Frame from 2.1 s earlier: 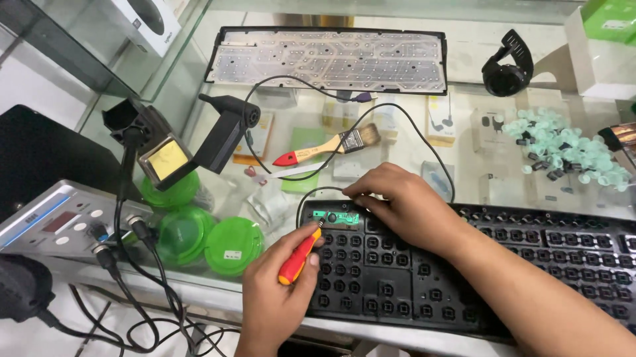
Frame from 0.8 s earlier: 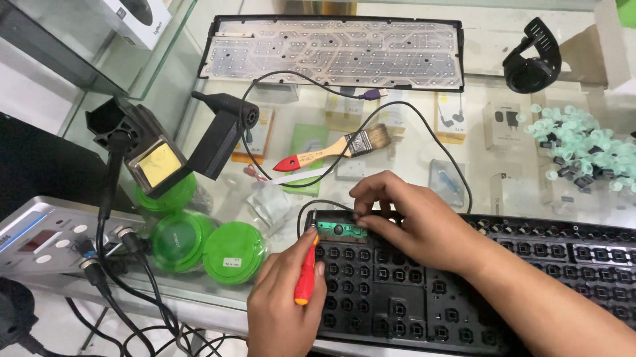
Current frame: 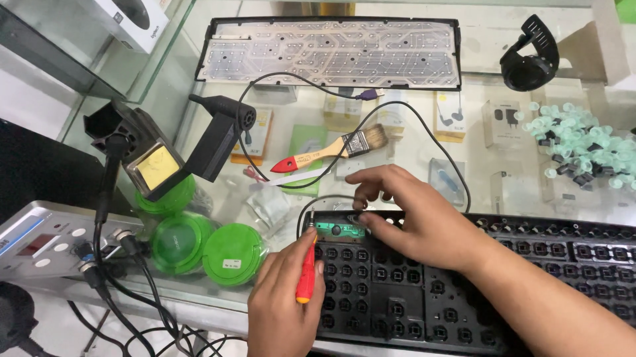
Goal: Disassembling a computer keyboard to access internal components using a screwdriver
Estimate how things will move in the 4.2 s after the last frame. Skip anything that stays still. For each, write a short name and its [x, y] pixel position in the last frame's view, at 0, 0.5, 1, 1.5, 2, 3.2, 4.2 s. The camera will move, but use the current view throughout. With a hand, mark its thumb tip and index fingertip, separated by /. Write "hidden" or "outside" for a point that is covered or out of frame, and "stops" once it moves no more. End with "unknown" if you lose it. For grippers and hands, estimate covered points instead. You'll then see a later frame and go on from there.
red and yellow screwdriver: [307, 268] [309, 268] [303, 299] [320, 302] [328, 283] [269, 273] [287, 242]
left hand: [320, 264]/[314, 232] [322, 264]/[315, 232] [324, 284]/[320, 266] [331, 285]/[335, 271] [329, 302]/[341, 289] [289, 269]/[283, 254] [298, 244]/[305, 236]
right hand: [363, 218]/[350, 183] [366, 211]/[354, 179] [366, 209]/[353, 179] [357, 235]/[344, 216] [355, 247]/[336, 229] [348, 249]/[343, 227] [355, 244]/[347, 228]

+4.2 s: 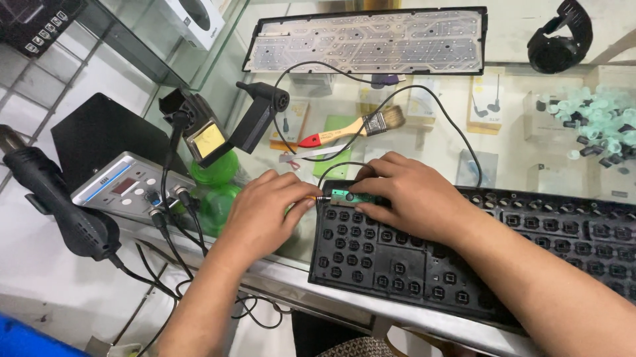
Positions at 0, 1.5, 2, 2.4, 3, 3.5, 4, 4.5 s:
red and yellow screwdriver: [303, 200] [306, 204] [340, 219] [349, 209] [417, 213] [407, 211] [412, 206] [417, 201]
small green circuit board: [351, 197] [354, 198] [357, 199] [378, 219] [349, 205] [351, 202] [353, 201] [357, 203]
left hand: [311, 202]/[319, 197] [313, 204]/[321, 196] [336, 229]/[343, 210] [367, 209]/[352, 177] [339, 212]/[344, 187] [336, 211]/[340, 194] [335, 209]/[341, 193] [337, 205]/[345, 191]
right hand: [361, 207]/[356, 193] [375, 189]/[358, 194] [396, 183]/[381, 189] [397, 225]/[374, 199] [412, 220]/[402, 202] [405, 214]/[394, 200] [407, 210]/[399, 197] [412, 204]/[406, 192]

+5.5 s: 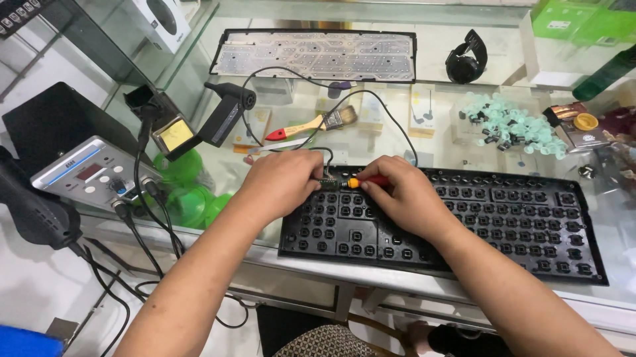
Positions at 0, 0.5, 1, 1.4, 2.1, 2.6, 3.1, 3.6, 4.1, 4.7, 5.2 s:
red and yellow screwdriver: [368, 182] [386, 165] [381, 168] [381, 167] [402, 264] [447, 140] stops
small green circuit board: [328, 184] [269, 119] [260, 115] [259, 123] [263, 131] stops
wooden paintbrush with red tip: [313, 124] [313, 124] [313, 124] [313, 124] [313, 124] [313, 124] [314, 124] [290, 80] [221, 29] [343, 262] [314, 190]
left hand: [313, 187]/[313, 178] [269, 104]/[274, 90] [266, 99]/[268, 97] [248, 111]/[245, 100] [350, 281]/[361, 244] [284, 187]/[292, 171] [294, 136]/[301, 118] [277, 93]/[276, 88] [246, 67]/[216, 35] [356, 248]/[360, 252] [320, 188]/[318, 193]
right hand: [365, 187]/[363, 179] [382, 170]/[379, 159] [378, 174]/[377, 164] [376, 174]/[375, 162] [397, 277]/[403, 270] [454, 144]/[451, 140] [543, 239]/[547, 213] [545, 251]/[558, 229] [548, 254]/[563, 231] [447, 279]/[456, 234] [448, 277]/[457, 233]

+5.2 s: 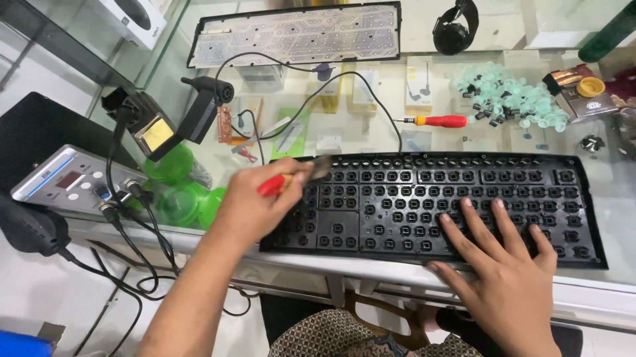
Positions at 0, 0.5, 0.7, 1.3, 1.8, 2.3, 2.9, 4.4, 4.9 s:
black cable with purple USB plug: [325, 84] [325, 84] [325, 84] [325, 84] [325, 84] [325, 84] [338, 81] outside hidden
wooden paintbrush with red tip: [293, 178] [287, 159] [277, 152] [223, 200] [241, 168] [233, 187] stops
left hand: [294, 177]/[293, 182] [286, 155]/[278, 169] [282, 158]/[267, 171] [250, 174]/[222, 213] [266, 161]/[223, 185] [253, 87]/[250, 65] [330, 111]/[303, 97] outside unknown
right hand: [434, 262]/[443, 216] [437, 263]/[446, 218] [438, 264]/[445, 217] [438, 263]/[447, 218] [442, 259]/[455, 212] [445, 261]/[458, 219] [446, 258]/[467, 222] [448, 149]/[442, 150] [450, 160]/[448, 158]

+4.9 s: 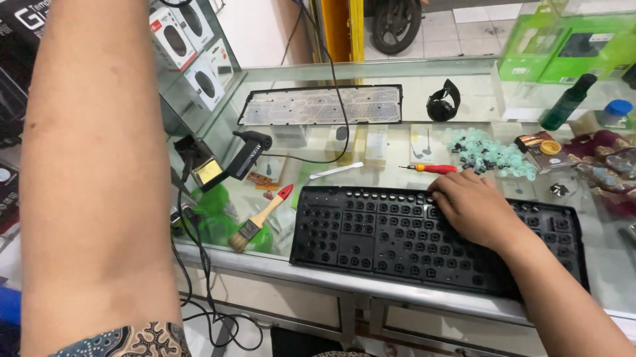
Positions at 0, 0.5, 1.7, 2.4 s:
small green circuit board: [262, 179] [262, 179] [280, 164] hidden
black cable with purple USB plug: hidden hidden [283, 97] [266, 75]

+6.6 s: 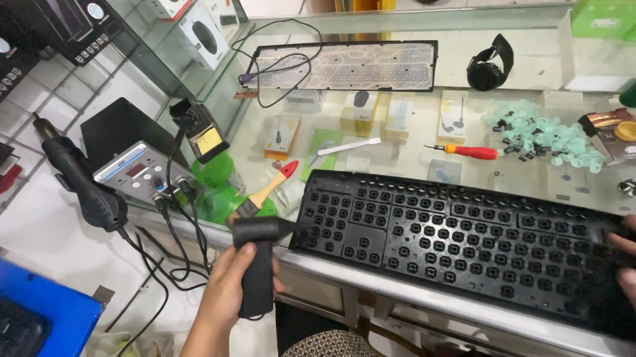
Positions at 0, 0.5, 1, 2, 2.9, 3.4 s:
black handheld air blower: [258, 260] [268, 230] [277, 194] [392, 191] [597, 208] [597, 314]
left hand: [254, 248]/[276, 254] [279, 220]/[283, 233] [279, 181]/[287, 195] [405, 178]/[398, 195] [635, 211]/[582, 215] [580, 331]/[614, 306]

